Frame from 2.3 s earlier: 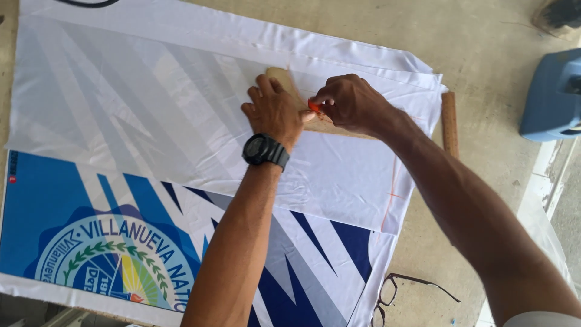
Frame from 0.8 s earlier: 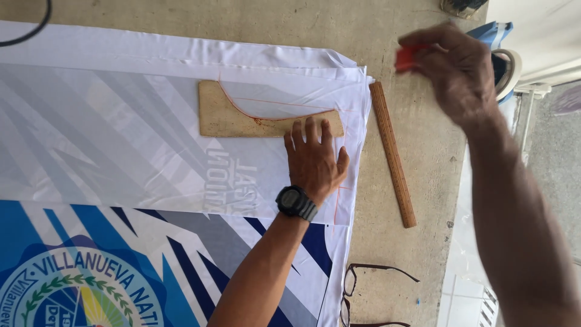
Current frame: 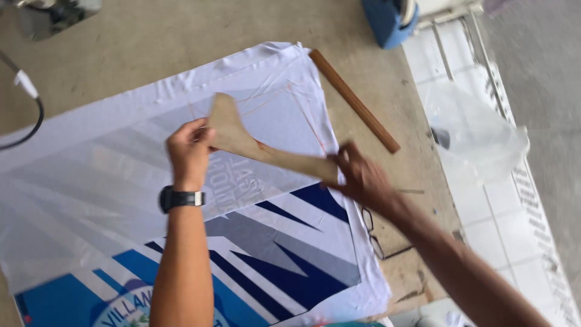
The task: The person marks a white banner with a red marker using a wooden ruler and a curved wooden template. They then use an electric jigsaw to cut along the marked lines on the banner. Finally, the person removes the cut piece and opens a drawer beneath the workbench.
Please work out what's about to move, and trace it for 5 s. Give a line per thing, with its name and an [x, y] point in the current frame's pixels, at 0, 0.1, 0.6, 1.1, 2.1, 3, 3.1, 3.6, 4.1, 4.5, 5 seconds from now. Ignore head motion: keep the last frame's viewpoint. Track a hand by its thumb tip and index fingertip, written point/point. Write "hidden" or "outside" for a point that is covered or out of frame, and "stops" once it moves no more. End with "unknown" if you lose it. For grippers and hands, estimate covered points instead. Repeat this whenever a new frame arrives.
red marking chalk: hidden hidden hidden [335, 305] [342, 172] [322, 178] [329, 189] hidden hidden hidden [387, 100]
curved wooden template: [259, 150] [286, 162] [313, 172] [310, 173] [310, 173] [308, 172] [310, 172] [309, 169] [364, 105] [389, 101] [396, 94]
left hand: [214, 129]/[209, 119] [254, 126]/[251, 115] [318, 173]/[309, 137] [315, 184]/[309, 134] [315, 193]/[309, 140] [312, 193]/[308, 140] [314, 194]/[308, 141] [316, 177]/[309, 137] [257, 250]/[243, 231] [280, 297]/[266, 284] [286, 318]/[274, 310]
right hand: [321, 185]/[327, 157] [324, 220]/[339, 195] [326, 239]/[345, 221] [333, 294]/[324, 273] [340, 178]/[342, 175] [323, 180]/[321, 169] [334, 188]/[331, 178] [311, 198]/[325, 191] [376, 152]/[380, 149] [394, 124]/[398, 111] [361, 113]/[364, 119]

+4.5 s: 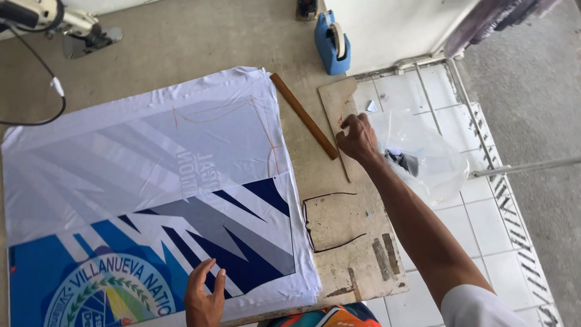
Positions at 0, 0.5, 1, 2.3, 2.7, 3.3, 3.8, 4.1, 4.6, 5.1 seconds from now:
brown wooden ruler: [304, 115] [301, 111] [318, 115] hidden hidden hidden hidden hidden [339, 126] [339, 126]
electric fabric cutter: [50, 18] [50, 18] [50, 18] [50, 18] [50, 18] [50, 18] outside [54, 15] [192, 122] [370, 178]
left hand: [222, 271]/[213, 260] [228, 295]/[220, 288] [232, 273]/[223, 265] [25, 284]/[15, 276] outside outside outside outside outside [165, 250]/[161, 241]
right hand: [341, 135]/[345, 125] [313, 124]/[316, 130] [330, 129]/[327, 124] [171, 153]/[168, 143] [79, 123]/[83, 115] [19, 55]/[39, 43] [15, 28]/[25, 28] [40, 55]/[47, 61] [160, 166]/[176, 176] [337, 223]/[341, 248]

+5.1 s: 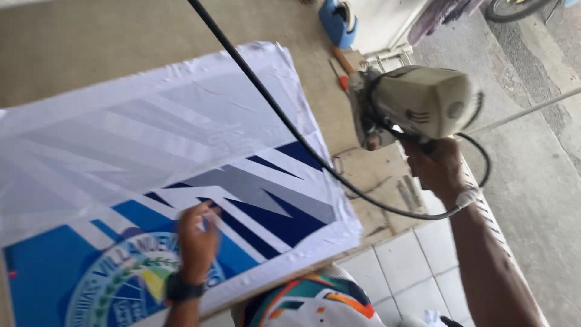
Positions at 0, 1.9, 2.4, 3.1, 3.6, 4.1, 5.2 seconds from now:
electric fabric cutter: [419, 103] hidden hidden [452, 165] [454, 171] [416, 130] [370, 146]
dark-framed eyeglasses: [350, 180] [259, 311] [267, 326] outside hidden hidden hidden
wooden drawer: hidden [242, 272] [252, 287] [249, 325] outside hidden hidden
left hand: [215, 213]/[211, 204] [250, 298]/[245, 279] [261, 319]/[260, 311] outside [285, 305]/[276, 321] [260, 191]/[258, 193] [314, 151]/[311, 152]

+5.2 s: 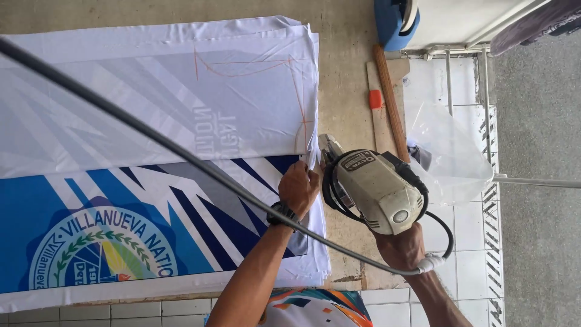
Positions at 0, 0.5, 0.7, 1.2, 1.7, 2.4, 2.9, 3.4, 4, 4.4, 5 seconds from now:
electric fabric cutter: [374, 189] [371, 191] [369, 193] [364, 184] [361, 170] [360, 154] [355, 144] [354, 146] [347, 142] [349, 144] [348, 134]
left hand: [308, 173]/[306, 172] [298, 163]/[301, 146] [304, 168]/[304, 148] [301, 169]/[308, 149] [305, 173]/[311, 150] [299, 169]/[307, 149] [298, 167]/[305, 148] [298, 157]/[302, 141] [293, 162]/[302, 141] [293, 156]/[300, 137] [265, 90]/[278, 73]
right hand: [362, 212]/[375, 213] [354, 225]/[371, 198] [351, 225]/[362, 203] [346, 210]/[358, 196] [344, 194]/[342, 204] [342, 182]/[340, 194] [337, 173]/[337, 188] [332, 169]/[335, 195] [324, 164]/[326, 189] [325, 168]/[327, 176] [323, 158]/[320, 159]

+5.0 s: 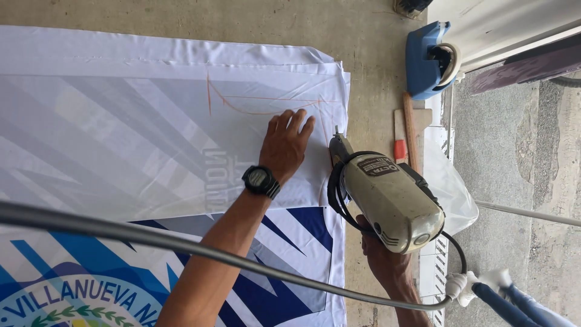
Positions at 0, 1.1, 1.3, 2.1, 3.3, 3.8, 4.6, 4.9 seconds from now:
electric fabric cutter: [390, 200] [385, 154] [380, 143] [373, 96] [363, 45] [368, 27] [392, 36] [392, 36]
white fabric offcut: hidden hidden hidden hidden [341, 139] [341, 139] [344, 118] [376, 181]
left hand: [294, 135]/[311, 119] [290, 104]/[303, 87] [296, 104]/[305, 86] [291, 89]/[300, 66] [293, 79]/[300, 55] [269, 139]/[280, 97] [226, 303]/[237, 278] [226, 302]/[234, 277]
right hand: [362, 222]/[356, 222] [360, 190]/[353, 183] [356, 171]/[350, 197] [349, 129]/[346, 152] [340, 80]/[342, 112] [322, 66]/[339, 88] [354, 150]/[356, 154] [460, 213]/[459, 205]

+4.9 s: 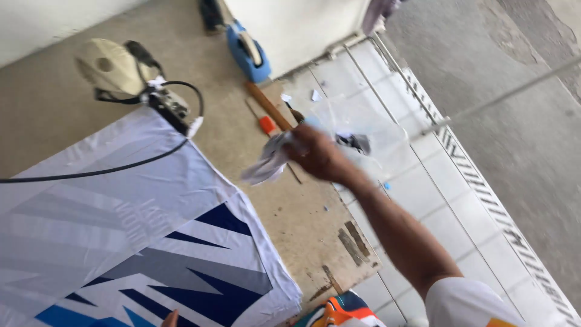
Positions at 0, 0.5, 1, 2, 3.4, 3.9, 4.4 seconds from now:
electric fabric cutter: [113, 71] [113, 71] [109, 77] [210, 87] [210, 73] [202, 77] [194, 83]
white fabric offcut: [271, 159] [347, 146] [344, 140] stops
left hand: [190, 320]/[190, 297] [189, 310]/[186, 291] [194, 318]/[185, 296] [172, 144]/[172, 122] [200, 164]/[181, 153] [204, 169]/[187, 157] [206, 170]/[187, 157]
right hand: [288, 147]/[288, 141] [317, 130]/[320, 122] [157, 107]/[147, 113] [226, 118]/[241, 116] [241, 73]/[245, 60] [233, 80]/[219, 62] [223, 84]/[218, 70]

